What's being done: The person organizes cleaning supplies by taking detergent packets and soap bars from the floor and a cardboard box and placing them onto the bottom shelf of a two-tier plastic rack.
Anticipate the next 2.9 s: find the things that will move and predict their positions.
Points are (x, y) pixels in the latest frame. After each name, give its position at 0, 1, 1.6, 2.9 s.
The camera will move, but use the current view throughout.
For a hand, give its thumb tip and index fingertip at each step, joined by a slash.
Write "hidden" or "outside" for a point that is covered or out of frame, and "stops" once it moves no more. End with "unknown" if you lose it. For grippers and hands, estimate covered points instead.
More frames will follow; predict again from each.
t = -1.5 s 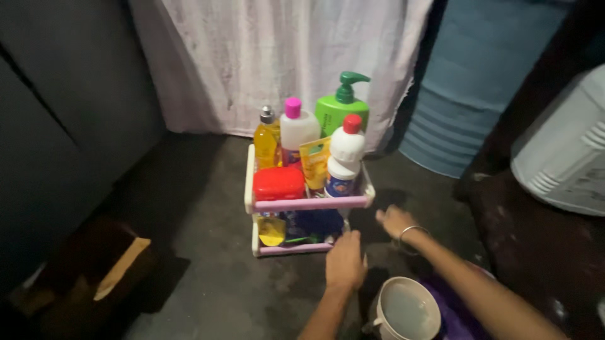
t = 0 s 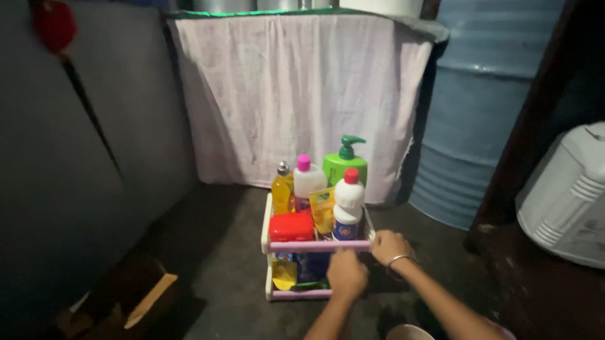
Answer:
left hand: (357, 263)/(353, 259) (267, 212)/(256, 217) (265, 211)/(265, 218) (265, 213)/(265, 222)
right hand: (377, 245)/(374, 244) (376, 223)/(377, 216) (372, 222)/(373, 226) (379, 221)/(383, 224)

